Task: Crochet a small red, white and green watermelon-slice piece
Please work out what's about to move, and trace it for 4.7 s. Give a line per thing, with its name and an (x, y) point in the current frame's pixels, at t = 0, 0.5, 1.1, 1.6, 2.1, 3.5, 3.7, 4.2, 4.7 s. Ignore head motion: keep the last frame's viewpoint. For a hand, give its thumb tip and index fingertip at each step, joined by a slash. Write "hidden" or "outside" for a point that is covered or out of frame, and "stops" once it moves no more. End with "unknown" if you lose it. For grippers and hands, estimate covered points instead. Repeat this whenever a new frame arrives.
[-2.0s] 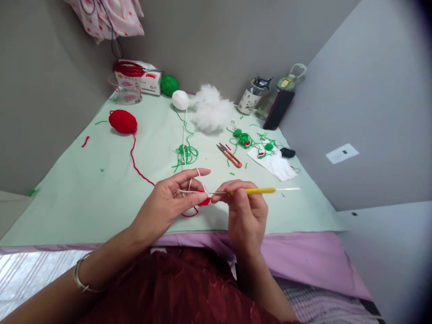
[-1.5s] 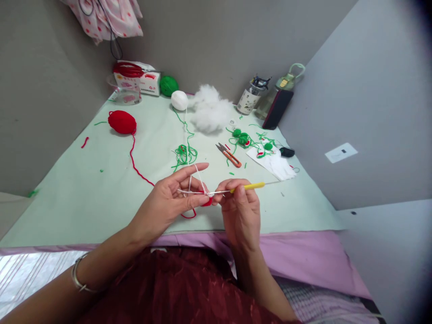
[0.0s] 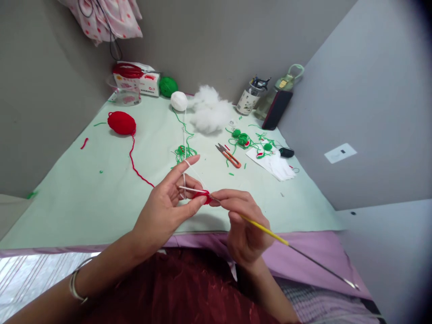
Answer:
yellow-handled crochet hook: (269, 232) (229, 250) (234, 245) (229, 240) (226, 245) (224, 236) (260, 191) (250, 187) (266, 204)
left hand: (210, 193)/(197, 158) (216, 197)/(207, 167) (204, 175)/(211, 164) (197, 181)/(196, 162) (206, 192)/(206, 163) (213, 192)/(211, 169) (205, 187)/(210, 171) (211, 195)/(214, 174) (211, 193)/(211, 172)
right hand: (234, 213)/(221, 206) (208, 212)/(200, 204) (209, 211)/(208, 205) (207, 210)/(205, 200) (212, 212)/(202, 202) (212, 202)/(202, 197) (236, 187)/(227, 187) (233, 186)/(224, 188) (238, 197)/(227, 195)

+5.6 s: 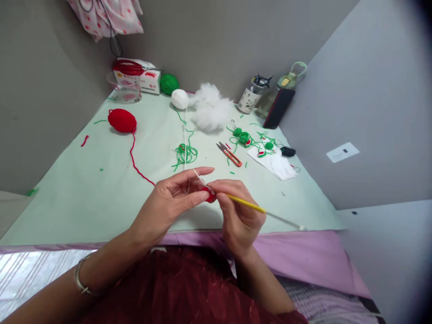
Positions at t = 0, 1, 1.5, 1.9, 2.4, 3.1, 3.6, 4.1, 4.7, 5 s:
yellow-handled crochet hook: (247, 204) (251, 193) (250, 187) (246, 181) (251, 192) (247, 199) (250, 194) (260, 193) (243, 249) (242, 251)
left hand: (213, 192)/(213, 171) (211, 191)/(212, 162) (217, 198)/(219, 170) (213, 200)/(222, 175) (216, 195)/(211, 166) (214, 200)/(214, 173) (215, 199)/(213, 172) (209, 194)/(213, 176) (211, 194)/(210, 169) (200, 181)/(212, 173)
right hand: (214, 195)/(206, 189) (228, 189)/(222, 187) (232, 185)/(223, 189) (239, 179)/(229, 186) (228, 188)/(220, 187) (220, 196)/(215, 194) (229, 190)/(223, 189) (242, 193)/(229, 195) (216, 211)/(205, 203) (211, 215)/(204, 204)

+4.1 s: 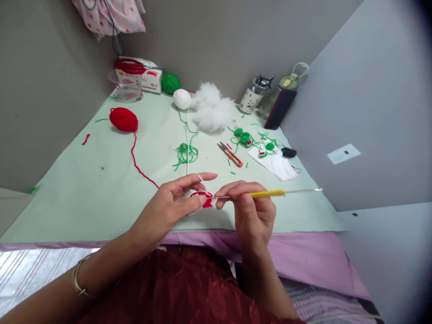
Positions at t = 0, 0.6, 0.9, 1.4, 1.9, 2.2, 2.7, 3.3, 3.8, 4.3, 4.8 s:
yellow-handled crochet hook: (262, 193) (244, 249) (244, 251) (249, 247) (231, 251) (229, 250) (259, 206) (250, 192) (244, 205) (240, 177) (244, 175)
small red and white crochet piece: (207, 201) (206, 195) (205, 195) (208, 193) (207, 189) (200, 186) (189, 193) (192, 189) (189, 184) (185, 184) (180, 180)
left hand: (210, 194)/(215, 176) (213, 194)/(212, 168) (202, 180)/(214, 172) (205, 190)/(212, 173) (213, 188)/(211, 167) (206, 185)/(201, 162) (195, 188)/(196, 164) (194, 186)/(195, 154) (192, 177)/(201, 160) (188, 176)/(195, 161) (186, 174)/(196, 163)
right hand: (244, 193)/(231, 195) (217, 211)/(207, 203) (213, 214)/(206, 203) (218, 209)/(212, 201) (210, 206)/(201, 197) (209, 208)/(196, 196) (223, 194)/(211, 189) (224, 191)/(208, 190) (210, 187)/(199, 180) (224, 175)/(215, 177) (227, 171)/(219, 174)

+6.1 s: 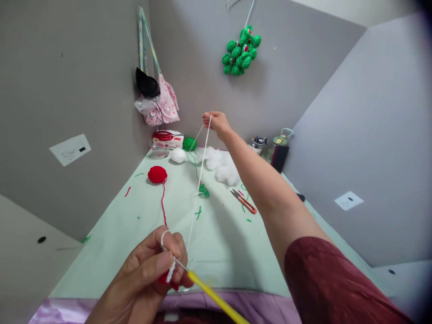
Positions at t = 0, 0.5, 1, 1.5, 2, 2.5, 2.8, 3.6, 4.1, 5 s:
yellow-handled crochet hook: (217, 300) (213, 271) (265, 238) (267, 242) (265, 230) (285, 264) (276, 240) (282, 289) (276, 251) (279, 274)
small red and white crochet piece: (167, 274) (166, 245) (229, 237) (232, 240) (228, 242) (231, 245) stops
white yarn ball: (178, 156) (163, 162) stops
left hand: (177, 247)/(170, 258) (178, 227)/(170, 233) (232, 233)/(229, 229) (238, 239)/(227, 210) (229, 236)/(225, 215) (233, 243)/(229, 221) (229, 239)/(227, 220) (234, 242)/(228, 220) (228, 225)/(236, 219) (226, 240)/(228, 224)
right hand: (204, 111)/(202, 117) (228, 155)/(217, 151) (243, 233)/(236, 230) (244, 235)/(238, 234) (254, 229)/(243, 234) (255, 249)/(244, 246) (259, 238)/(249, 239) (247, 259)/(237, 252) (253, 245)/(241, 245) (246, 253)/(237, 248)

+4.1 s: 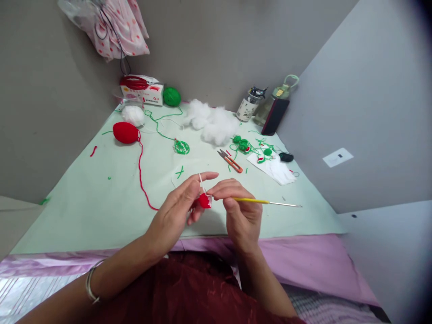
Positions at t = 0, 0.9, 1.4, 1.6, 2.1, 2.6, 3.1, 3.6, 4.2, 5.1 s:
yellow-handled crochet hook: (252, 201) (252, 224) (233, 241) (219, 245) (258, 225) (248, 208) (254, 195) (247, 189) (263, 219) (260, 216)
left hand: (198, 177)/(214, 173) (198, 194)/(201, 177) (206, 194)/(204, 176) (207, 196)/(204, 173) (206, 197)/(204, 171) (208, 198)/(206, 170) (203, 192)/(206, 180) (205, 199)/(208, 181) (201, 194)/(206, 182) (204, 195)/(206, 176)
right hand: (227, 197)/(212, 197) (218, 205)/(206, 200) (206, 211)/(200, 198) (208, 212)/(198, 201) (223, 211)/(214, 205) (218, 200)/(209, 197) (234, 194)/(224, 195) (233, 189)/(223, 194) (229, 208)/(216, 206) (231, 204)/(219, 200)

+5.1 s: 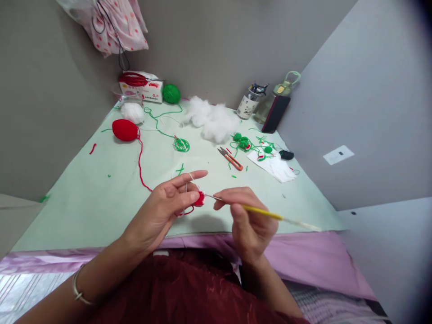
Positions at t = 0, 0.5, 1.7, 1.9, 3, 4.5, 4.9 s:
yellow-handled crochet hook: (262, 212) (224, 232) (230, 191) (229, 190) hidden (185, 198) (184, 199)
small red and white crochet piece: (199, 199) (202, 194) (206, 196) (202, 194) (191, 177) (199, 171) (197, 173)
left hand: (205, 192)/(207, 174) (210, 191)/(209, 173) (208, 195)/(207, 171) (206, 191)/(203, 168) (208, 177)/(203, 162) (211, 174)/(203, 170) (210, 174)/(203, 164)
right hand: (232, 201)/(221, 197) (208, 202)/(201, 193) (210, 191)/(212, 187) (212, 187)/(210, 183) (201, 175)/(192, 165) (238, 159)/(232, 161) (231, 163)/(226, 164)

